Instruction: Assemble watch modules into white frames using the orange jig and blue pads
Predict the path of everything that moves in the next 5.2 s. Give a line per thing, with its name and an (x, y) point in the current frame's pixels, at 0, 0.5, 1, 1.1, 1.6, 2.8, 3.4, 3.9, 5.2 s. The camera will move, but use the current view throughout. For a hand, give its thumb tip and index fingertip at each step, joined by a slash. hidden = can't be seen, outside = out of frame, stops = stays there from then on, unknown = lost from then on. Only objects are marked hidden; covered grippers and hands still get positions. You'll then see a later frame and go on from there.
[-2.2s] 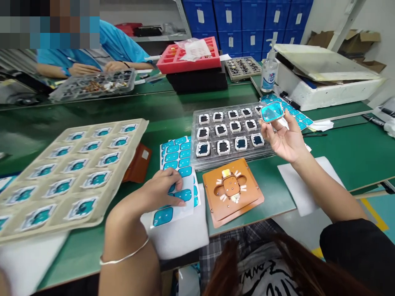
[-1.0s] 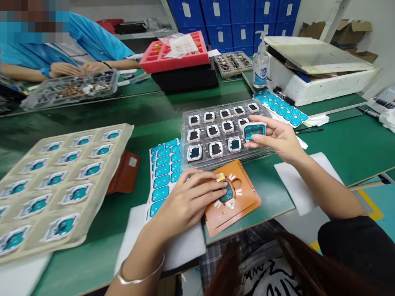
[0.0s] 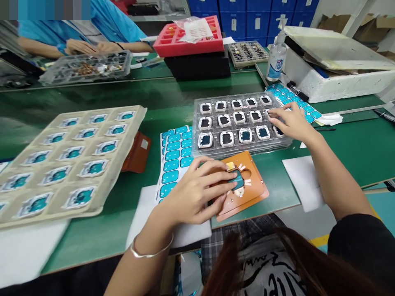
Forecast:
white watch frame: (272, 113) (240, 154) (240, 164) (241, 165) (230, 178) (289, 95) (279, 105) hidden (268, 112)
white watch frame: (256, 116) (256, 116) (256, 116) (256, 116) (256, 116) (256, 116) (256, 116) (256, 116) (243, 168)
blue pad: (238, 180) (237, 180) (237, 181) (238, 180) (235, 179) (289, 95) hidden hidden (268, 112)
blue pad: hidden hidden hidden hidden hidden hidden (174, 153) (177, 155) (236, 180)
left hand: (222, 194)/(241, 188) (224, 194)/(239, 189) (225, 194)/(236, 190) (226, 195)/(236, 191) (235, 189)/(228, 170) (193, 187)/(184, 177) (197, 158)/(183, 151) (195, 164)/(181, 155) (222, 186)/(238, 186)
right hand: (269, 120)/(267, 116) (248, 159)/(243, 154) (249, 176)/(245, 165) (251, 174)/(243, 165) (240, 191)/(237, 177) (302, 93)/(283, 102) (278, 111)/(280, 109) (275, 112)/(270, 114) (252, 178)/(247, 180)

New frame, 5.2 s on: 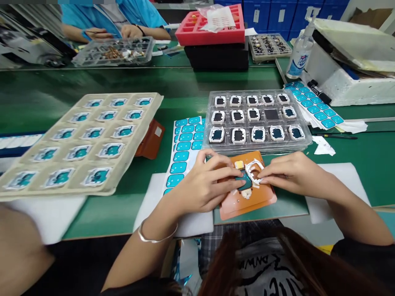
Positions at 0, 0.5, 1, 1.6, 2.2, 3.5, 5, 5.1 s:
white watch frame: (254, 170) (252, 174) (242, 178) (242, 180) (236, 186) hidden (272, 114) (272, 114)
white watch frame: (253, 114) (253, 114) (253, 114) (253, 114) (253, 114) (253, 114) (252, 168) (251, 170)
blue pad: (246, 181) (241, 181) (242, 178) (243, 180) (237, 186) hidden (270, 114) (270, 114)
backing sheet of blue pads: (185, 154) (185, 154) (185, 154) (185, 154) (185, 154) (188, 163) (180, 159) (180, 159)
left hand: (230, 185)/(247, 187) (243, 197)/(241, 174) (243, 191)/(239, 168) (245, 193)/(241, 170) (240, 202)/(239, 171) (206, 153)/(197, 145) (244, 187)/(240, 168) (245, 190)/(239, 164)
right hand: (263, 181)/(257, 182) (260, 184)/(256, 177) (250, 192)/(250, 183) (248, 192)/(248, 181) (250, 204)/(244, 171) unknown

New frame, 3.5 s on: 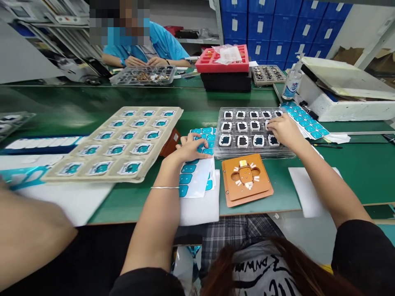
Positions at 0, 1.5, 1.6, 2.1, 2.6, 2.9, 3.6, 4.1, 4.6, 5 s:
white watch frame: (255, 125) (253, 165) (252, 166) (244, 173) (245, 172) (253, 172) (258, 162) (262, 124) (258, 125) (255, 126)
blue pad: hidden (244, 174) (244, 174) (245, 174) (250, 173) (253, 173) (259, 163) hidden hidden hidden
blue pad: hidden hidden hidden hidden hidden hidden hidden (191, 161) (195, 161) (243, 177)
backing sheet of blue pads: (197, 164) (198, 156) (198, 156) (198, 156) (198, 156) (198, 156) (198, 152) stops
left hand: (213, 157)/(205, 150) (246, 180)/(243, 165) (246, 182)/(242, 162) (244, 182)/(240, 167) (248, 183)/(246, 165) (243, 179)/(242, 156) (207, 174)/(202, 153) (204, 174)/(193, 168) (199, 171)/(198, 166) (237, 176)/(249, 178)

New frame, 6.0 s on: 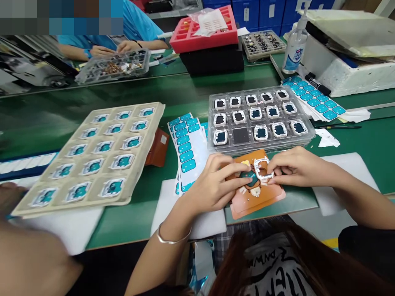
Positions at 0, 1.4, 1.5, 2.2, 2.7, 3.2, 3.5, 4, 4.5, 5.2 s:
white watch frame: (264, 170) (250, 178) (250, 178) (274, 163) (264, 156) (264, 145) (241, 130) (240, 135) stops
white watch frame: (239, 117) (239, 117) (239, 117) (239, 117) (239, 117) (239, 117) (239, 117) (238, 117) (249, 147) (260, 165)
blue pad: (252, 179) (250, 178) (250, 178) (273, 163) (264, 156) (264, 145) hidden hidden hidden hidden
blue pad: hidden hidden hidden hidden hidden hidden hidden (233, 174) (252, 180) (251, 179)
left hand: (237, 182)/(252, 182) (250, 190)/(246, 168) (250, 189)/(245, 171) (203, 185)/(192, 170) (195, 164)/(185, 153) (203, 171)/(190, 163) (204, 171)/(189, 165) (224, 174)/(226, 177) (236, 179)/(253, 182) (243, 181)/(247, 171)
right hand: (268, 183)/(268, 179) (259, 190)/(252, 180) (258, 189)/(255, 182) (289, 175)/(262, 152) (266, 167)/(251, 147) (271, 150)/(256, 132) (248, 135)/(234, 129) (245, 124)/(233, 121) (253, 149)/(244, 144) (269, 174)/(263, 167)

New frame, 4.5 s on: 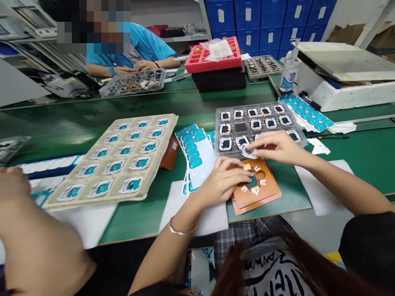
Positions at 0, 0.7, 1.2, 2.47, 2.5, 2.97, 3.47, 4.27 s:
white watch frame: (249, 151) (258, 167) (250, 177) (263, 160) (263, 161) (257, 134) (239, 127) (241, 126)
white watch frame: (225, 129) (225, 129) (225, 129) (225, 129) (225, 129) (225, 129) (225, 129) (247, 158)
blue pad: (252, 181) (251, 179) (250, 178) (263, 161) (263, 161) (258, 134) hidden hidden
blue pad: hidden hidden hidden (195, 163) (194, 164) (197, 158) (250, 180) (251, 180)
left hand: (238, 180)/(253, 183) (244, 181)/(248, 172) (251, 191)/(246, 171) (206, 168)/(193, 162) (207, 169)/(193, 162) (204, 158)/(203, 152) (240, 182)/(257, 183) (238, 186)/(253, 186)
right hand: (253, 153)/(246, 149) (266, 175)/(262, 169) (257, 188)/(255, 181) (263, 168)/(253, 151) (263, 168)/(252, 152) (260, 139)/(254, 124) (236, 126)/(237, 127) (248, 160)/(244, 156)

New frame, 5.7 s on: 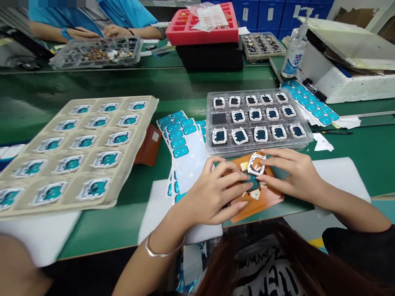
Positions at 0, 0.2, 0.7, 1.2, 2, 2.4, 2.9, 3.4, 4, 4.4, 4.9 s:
white watch frame: (257, 164) (258, 164) (249, 180) (250, 179) (282, 153) (273, 149) (224, 115) (222, 119) stops
white watch frame: (281, 98) (281, 98) (281, 98) (281, 98) (281, 98) (281, 98) (281, 98) (280, 98) (263, 143) (262, 163) (261, 162)
blue pad: (252, 183) (250, 184) (249, 180) (249, 179) (280, 152) (271, 148) hidden hidden hidden hidden hidden
blue pad: hidden hidden hidden hidden (185, 147) (186, 149) (215, 157) (249, 184) (251, 181) stops
left hand: (245, 199)/(254, 188) (248, 194)/(253, 174) (250, 192)/(244, 169) (254, 192)/(251, 170) (197, 151)/(181, 148) (199, 153)/(180, 154) (219, 160)/(216, 154) (237, 180)/(252, 184) (236, 183)/(254, 189) (237, 187)/(256, 187) (246, 198)/(252, 187)
right hand: (260, 175)/(258, 166) (261, 177)/(256, 168) (258, 187)/(252, 180) (257, 189)/(251, 176) (292, 147)/(266, 151) (281, 141)/(264, 149) (224, 127)/(220, 115) (272, 98)/(271, 99) (265, 139)/(260, 129) (263, 164)/(255, 155) (263, 170)/(262, 164)

